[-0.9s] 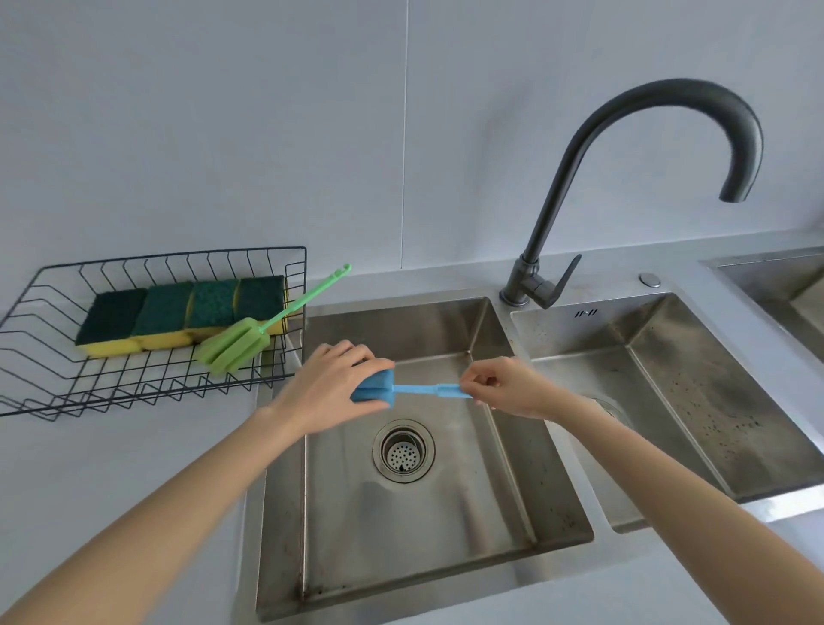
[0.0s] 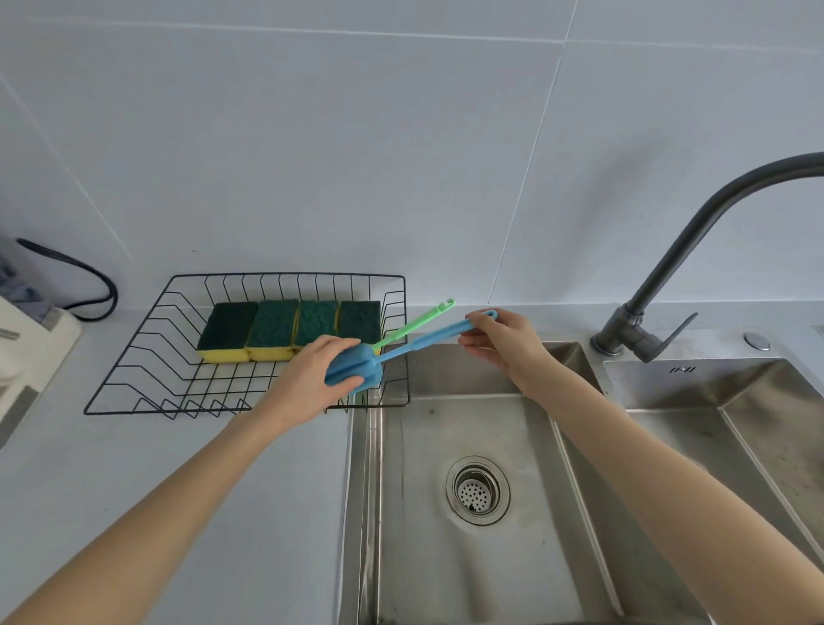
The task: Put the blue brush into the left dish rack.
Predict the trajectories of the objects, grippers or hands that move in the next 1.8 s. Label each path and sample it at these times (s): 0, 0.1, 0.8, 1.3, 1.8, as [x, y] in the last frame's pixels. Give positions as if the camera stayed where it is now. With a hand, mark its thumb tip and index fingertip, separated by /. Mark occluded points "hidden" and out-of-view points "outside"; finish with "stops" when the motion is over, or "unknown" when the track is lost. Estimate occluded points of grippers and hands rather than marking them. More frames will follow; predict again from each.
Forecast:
blue sponge brush with long handle: [404, 349] [403, 350] [396, 358] [392, 370] [392, 371]
left hand: [363, 374]/[360, 337] [362, 374]/[360, 340] [360, 379]/[357, 355] [352, 395]/[351, 365] [349, 377]/[353, 359]
right hand: [471, 315]/[464, 318] [467, 315]/[461, 318] [453, 324]/[448, 332] [448, 344]/[446, 345] [449, 344]/[461, 330]

